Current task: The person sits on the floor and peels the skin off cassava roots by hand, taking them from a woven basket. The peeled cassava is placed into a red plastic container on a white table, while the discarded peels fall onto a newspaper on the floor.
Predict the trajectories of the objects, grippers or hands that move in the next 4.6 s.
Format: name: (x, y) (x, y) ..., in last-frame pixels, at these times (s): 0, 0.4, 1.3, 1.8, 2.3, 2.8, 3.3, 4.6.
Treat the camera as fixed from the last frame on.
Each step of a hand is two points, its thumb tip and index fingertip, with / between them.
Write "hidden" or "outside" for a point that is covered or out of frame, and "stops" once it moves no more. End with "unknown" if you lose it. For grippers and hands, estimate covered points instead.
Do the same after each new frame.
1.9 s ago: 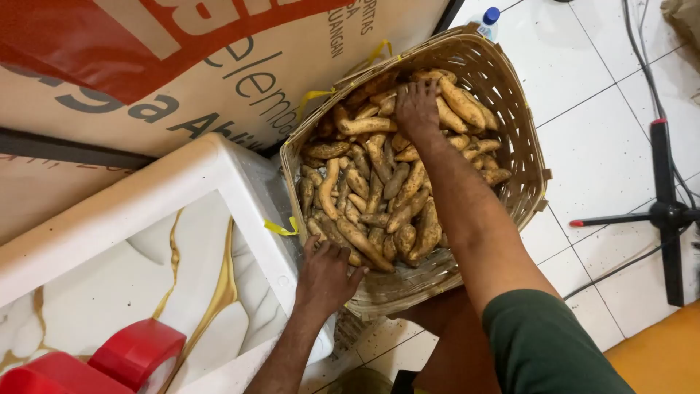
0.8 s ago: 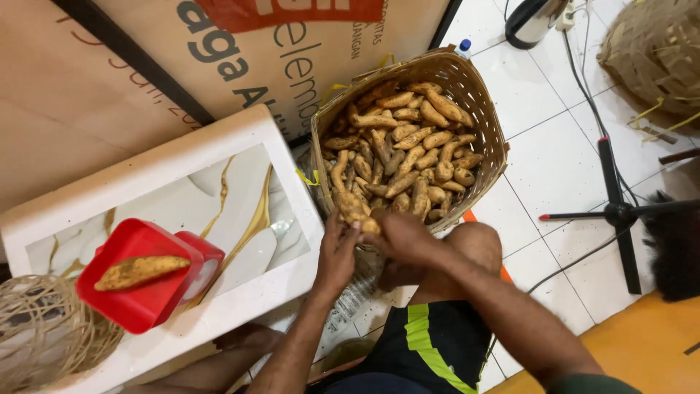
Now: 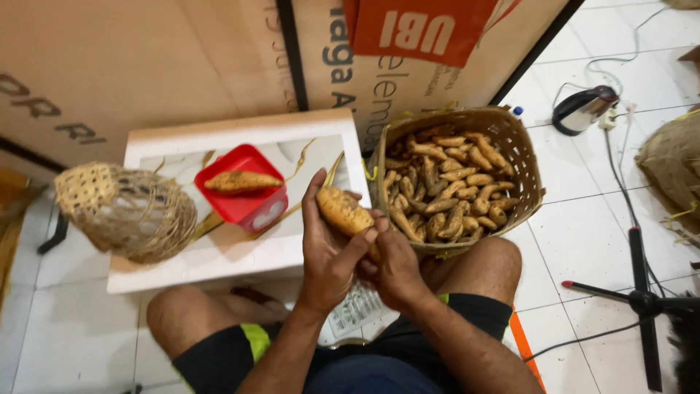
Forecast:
tapered yellow-brown cassava root: (349, 216) (374, 214) (375, 206) (362, 205) (365, 225) (370, 198) (376, 213) (379, 187)
left hand: (373, 234)/(324, 174) (363, 176)/(374, 167) (378, 195)/(372, 142) (325, 168)/(366, 154) (359, 191)/(364, 182) (393, 201)/(362, 166) (329, 178)/(359, 164) (358, 191)/(388, 190)
right hand: (386, 217)/(354, 232) (387, 240)/(371, 239) (361, 233)/(376, 208) (379, 232)/(374, 207) (382, 218)/(359, 212) (387, 217)/(377, 189) (414, 204)/(369, 238) (370, 231)/(392, 181)

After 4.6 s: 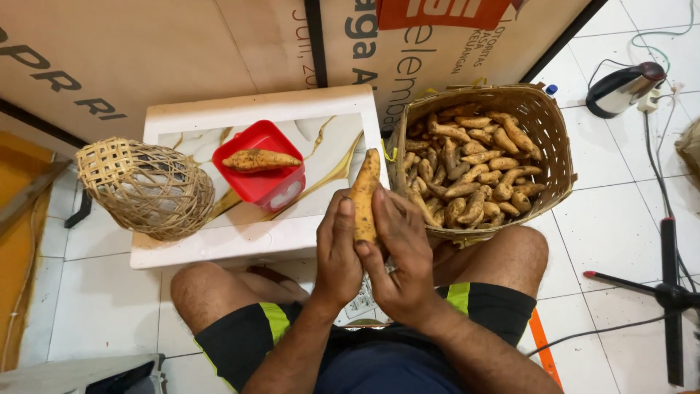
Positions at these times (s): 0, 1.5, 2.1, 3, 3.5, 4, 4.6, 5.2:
tapered yellow-brown cassava root: (364, 201) (374, 221) (393, 221) (382, 207) (396, 222) (394, 221) (381, 235) (370, 228)
left hand: (344, 206)/(375, 203) (361, 212)/(382, 225) (378, 219)/(392, 252) (359, 213)/(382, 229) (392, 236)/(407, 245) (390, 233)/(405, 210) (369, 228)/(379, 215) (349, 212)/(376, 215)
right hand: (360, 244)/(375, 194) (373, 232)/(378, 170) (403, 211)/(393, 169) (374, 244)/(387, 170) (411, 192)/(378, 198) (398, 197)/(379, 182) (407, 199)/(378, 194) (365, 243)/(376, 174)

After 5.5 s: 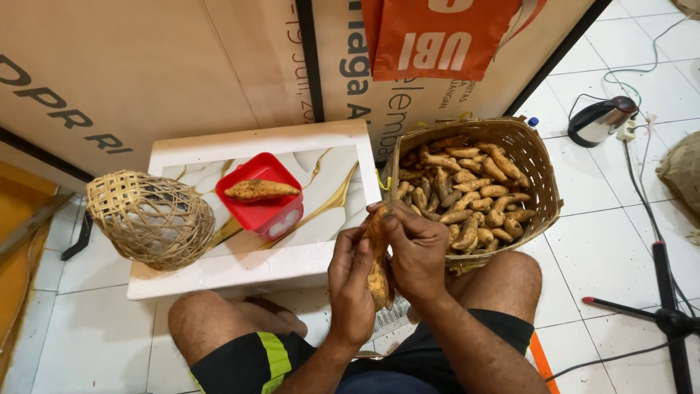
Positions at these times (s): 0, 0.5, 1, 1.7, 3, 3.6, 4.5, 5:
tapered yellow-brown cassava root: (376, 258) (381, 253) (377, 240) (384, 243) (364, 248) (362, 250) (368, 240) (373, 244)
left hand: (366, 243)/(383, 230) (374, 241)/(395, 234) (388, 257)/(395, 244) (394, 251)/(395, 248) (350, 237)/(370, 250) (347, 233)/(365, 221) (372, 247)/(379, 244) (362, 237)/(382, 237)
right hand: (383, 222)/(372, 210) (382, 218)/(382, 200) (381, 224)/(382, 192) (392, 211)/(378, 207) (372, 229)/(364, 196) (364, 238)/(365, 191) (374, 239)/(366, 190) (376, 250)/(364, 192)

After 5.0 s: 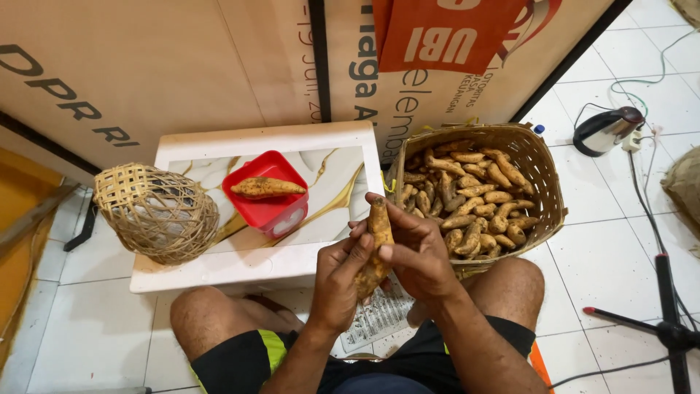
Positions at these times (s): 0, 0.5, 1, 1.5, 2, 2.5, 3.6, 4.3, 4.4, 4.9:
tapered yellow-brown cassava root: (377, 247) (383, 252) (386, 250) (381, 258) (384, 248) (372, 251) (371, 238) (360, 289) (361, 285) (361, 265)
left hand: (367, 241)/(387, 241) (374, 242)/(393, 268) (382, 247)/(402, 263) (371, 245)/(381, 279) (381, 248)/(396, 227) (370, 245)/(387, 246) (361, 238)/(370, 216) (353, 231)/(363, 265) (357, 235)/(367, 254) (354, 225)/(359, 240)
right hand: (381, 253)/(370, 196) (397, 226)/(371, 199) (402, 209)/(375, 203) (397, 216)/(374, 222) (402, 208)/(374, 218) (401, 211)/(375, 208) (370, 262)/(381, 222) (395, 337)/(352, 291) (368, 338)/(376, 313) (359, 300)/(356, 275)

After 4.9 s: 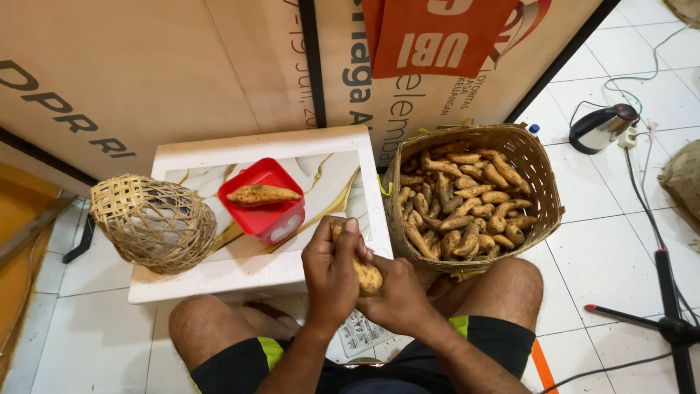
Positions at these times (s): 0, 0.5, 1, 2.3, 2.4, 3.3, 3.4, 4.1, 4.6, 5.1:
tapered yellow-brown cassava root: (360, 266) (367, 289) (366, 264) (384, 267) (394, 272) (385, 302) (383, 297) (366, 259) (358, 252) (371, 285)
left hand: (353, 227)/(358, 242) (364, 239)/(365, 261) (347, 239)/(312, 197) (398, 274)/(386, 272) (396, 267)/(387, 269) (397, 327)/(389, 322) (399, 351)/(403, 330) (395, 275)/(380, 252) (353, 248)/(363, 217) (346, 235)/(365, 258)
right hand: (358, 301)/(355, 276) (372, 335)/(370, 311) (369, 297)/(369, 254) (391, 250)/(407, 278) (379, 253)/(386, 283) (378, 298)/(409, 307) (385, 320)/(417, 320) (382, 273)/(373, 215) (367, 285)/(361, 292) (399, 275)/(391, 322)

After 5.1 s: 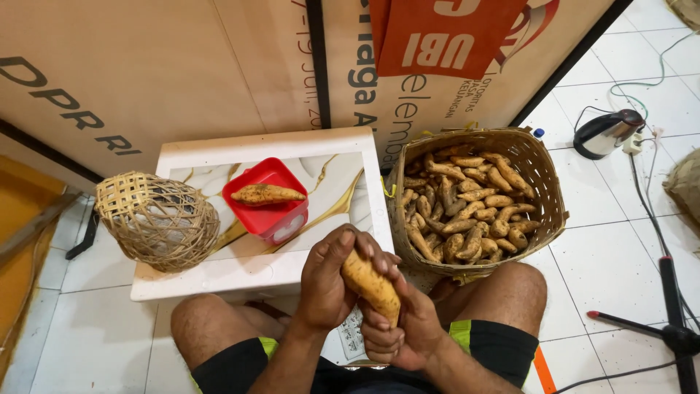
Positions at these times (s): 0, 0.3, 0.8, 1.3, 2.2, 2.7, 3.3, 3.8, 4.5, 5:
tapered yellow-brown cassava root: (371, 285) (373, 258) (368, 272) (396, 252) (359, 274) (364, 291) (369, 282) (372, 238) (359, 272) (366, 279)
left hand: (346, 235)/(365, 258) (381, 263)/(356, 208) (337, 224)/(355, 237) (376, 255)/(401, 256) (341, 229)/(361, 240) (340, 221)/(356, 270) (350, 229)/(365, 244) (372, 258)/(383, 225) (317, 247)/(350, 199) (355, 240)/(369, 227)
right hand: (398, 275)/(390, 322) (407, 251)/(379, 293) (370, 290)/(375, 271) (390, 251)/(430, 200) (361, 307)/(369, 271) (396, 301)/(361, 283) (395, 270)/(371, 283) (389, 256)/(392, 242) (363, 290)/(378, 271) (387, 277)/(365, 278)

